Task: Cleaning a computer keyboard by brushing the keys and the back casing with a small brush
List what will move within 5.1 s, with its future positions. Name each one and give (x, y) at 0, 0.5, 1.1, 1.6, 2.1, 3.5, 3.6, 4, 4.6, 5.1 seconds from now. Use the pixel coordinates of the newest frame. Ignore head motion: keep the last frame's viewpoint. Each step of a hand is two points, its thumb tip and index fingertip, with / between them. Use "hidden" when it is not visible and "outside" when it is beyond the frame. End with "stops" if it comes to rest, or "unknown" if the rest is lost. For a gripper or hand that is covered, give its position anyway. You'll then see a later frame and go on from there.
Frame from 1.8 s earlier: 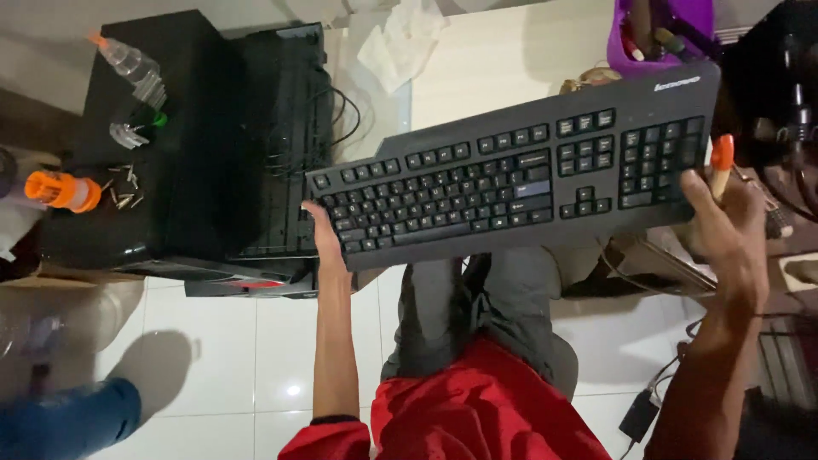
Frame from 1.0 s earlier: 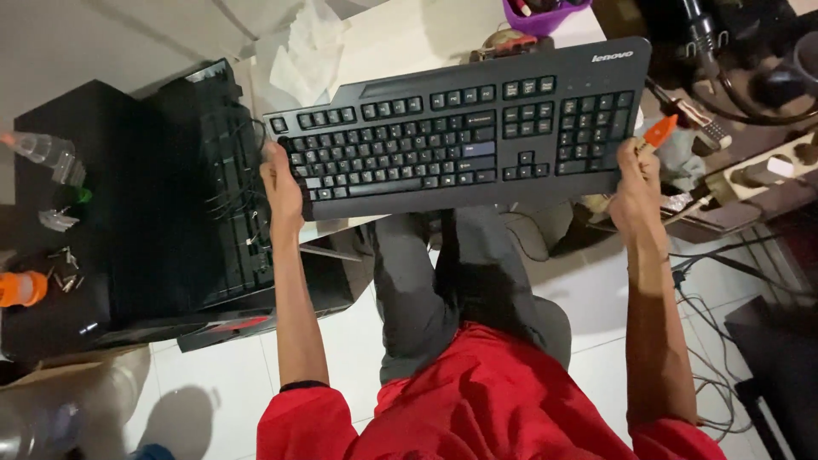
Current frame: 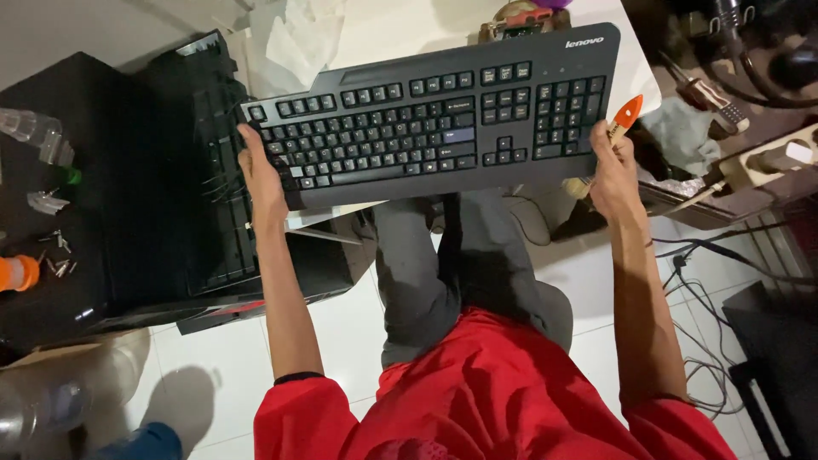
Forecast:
black Lenovo keyboard: (432, 125) (426, 146) (401, 188) (361, 161) (340, 131) (338, 121) (340, 122) (325, 127) (334, 126) (363, 125)
small brush with orange-tipped handle: (613, 135) (628, 175) (551, 269) (517, 257) (566, 204) (453, 256) (497, 203) (513, 225) (520, 229) (485, 216)
left hand: (244, 123)/(248, 137) (204, 150)/(232, 136) (290, 224)/(291, 199) (349, 208)/(354, 193) (354, 191)/(348, 182) (340, 179)/(333, 169) (339, 183)/(333, 170) (331, 179)/(323, 164) (336, 179)/(328, 163) (366, 183)/(361, 174)
right hand: (606, 125)/(601, 137) (574, 189)/(582, 156) (547, 231)/(518, 235) (498, 250)/(483, 221) (546, 193)/(530, 189) (436, 250)/(436, 232) (462, 218)/(462, 201) (488, 225)/(487, 205) (494, 231)/(500, 213) (460, 224)/(461, 212)

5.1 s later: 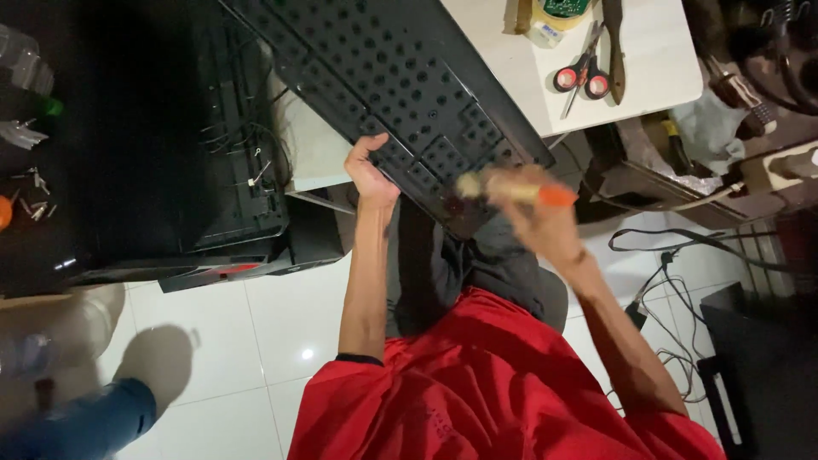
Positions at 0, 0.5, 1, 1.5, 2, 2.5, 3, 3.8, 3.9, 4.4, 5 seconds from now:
black Lenovo keyboard: (386, 77) (399, 80) (430, 71) (429, 66) (429, 73) (433, 77) (439, 83) (440, 90) (437, 82) (426, 82) (434, 84)
small brush with orange-tipped handle: (514, 190) (504, 172) (498, 151) (474, 169) (453, 193) (457, 200) (490, 146) (520, 137) (518, 156) (550, 177) (493, 199)
left hand: (381, 142)/(376, 131) (389, 130)/(388, 125) (401, 121)/(407, 121) (400, 118)/(405, 118) (396, 121)/(402, 114) (397, 120)/(401, 115) (395, 117)/(397, 115) (398, 118)/(401, 116) (398, 117)/(402, 112) (393, 118)/(394, 114) (395, 121)/(397, 116)
right hand: (485, 196)/(489, 184) (476, 177)/(482, 160) (475, 164)/(470, 149) (458, 186)/(446, 165) (443, 194)/(434, 183) (444, 206)/(445, 202) (467, 155)/(465, 145) (499, 144)/(499, 138) (509, 166)/(518, 164) (533, 186)/(534, 182) (488, 210)/(476, 182)

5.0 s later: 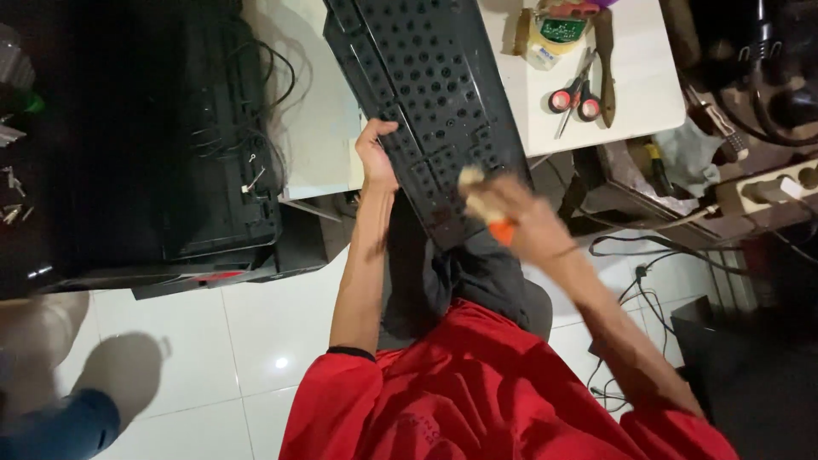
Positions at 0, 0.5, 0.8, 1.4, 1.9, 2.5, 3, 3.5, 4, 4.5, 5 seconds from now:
black Lenovo keyboard: (428, 92) (438, 98) (440, 97) (445, 89) (448, 79) (462, 101) (477, 112) (483, 132) (482, 152) (483, 187) (477, 198)
small brush with orange-tipped handle: (486, 207) (444, 220) (476, 183) (419, 211) (426, 178) (419, 111) (430, 116) (457, 106) (450, 84) (482, 13) (468, 69)
left hand: (387, 126)/(389, 122) (389, 123)/(392, 119) (391, 124)/(393, 121) (360, 114)/(393, 98) (357, 109)/(391, 104) (372, 118)/(410, 115) (384, 100)/(415, 106) (432, 145)/(430, 134) (436, 178)/(430, 156) (441, 204)/(437, 178) (435, 217)/(443, 201)
right hand: (479, 217)/(470, 190) (429, 217)/(435, 219) (456, 187)/(453, 166) (414, 214)/(417, 212) (422, 191)/(424, 192) (413, 136)/(420, 129) (432, 138)/(417, 129) (450, 130)/(430, 122) (438, 108)/(416, 100) (460, 50)/(450, 40) (452, 83)/(441, 79)

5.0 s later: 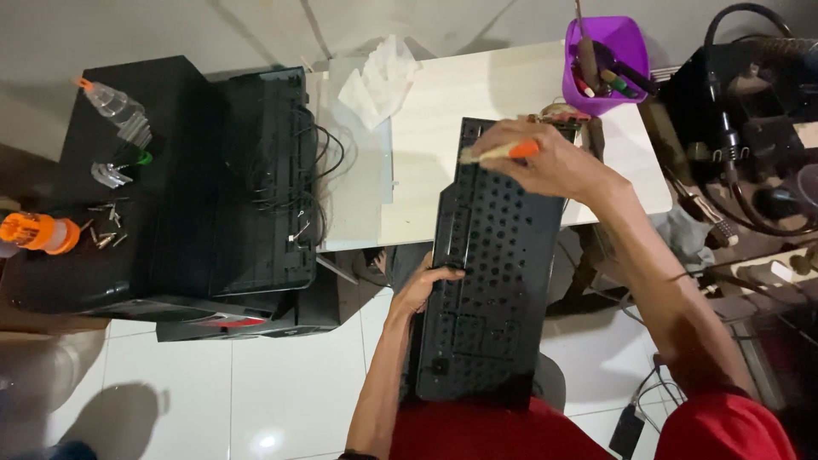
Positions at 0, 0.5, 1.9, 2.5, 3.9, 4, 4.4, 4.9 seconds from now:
black Lenovo keyboard: (495, 262) (487, 256) (457, 261) (458, 260) (435, 216) (440, 216) (443, 210) (464, 209)
small brush with orange-tipped handle: (500, 152) (504, 162) (548, 130) (552, 121) (537, 234) (546, 201) (529, 239) (503, 248)
left hand: (457, 275)/(463, 262) (450, 269)/(451, 253) (418, 270)/(422, 261) (423, 276)/(414, 250) (410, 251)/(398, 230) (410, 253)/(399, 230) (412, 244)/(406, 225) (426, 248)/(420, 227)
right hand: (487, 161)/(479, 157) (488, 180)/(476, 178) (528, 147)/(521, 139) (533, 128)/(525, 112) (529, 248)/(522, 245) (531, 213)/(528, 208) (516, 253)/(510, 244) (488, 261)/(477, 253)

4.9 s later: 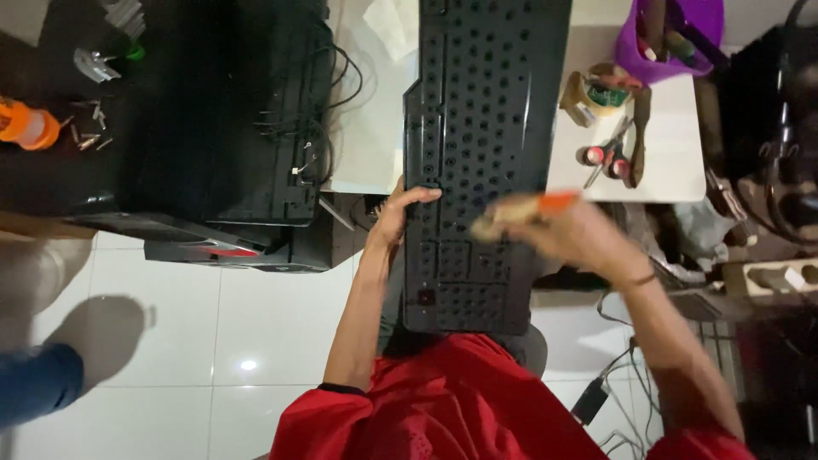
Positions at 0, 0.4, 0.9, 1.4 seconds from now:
black Lenovo keyboard: (479, 160) (486, 169) (488, 173) (488, 189)
small brush with orange-tipped handle: (521, 211) (487, 247) (484, 232) (487, 236)
left hand: (431, 198)/(427, 173) (434, 196)/(430, 175) (438, 180)/(437, 174) (442, 172)/(435, 177)
right hand: (501, 223)/(491, 213) (477, 243)/(468, 238) (470, 236)/(456, 227) (480, 236)/(467, 226)

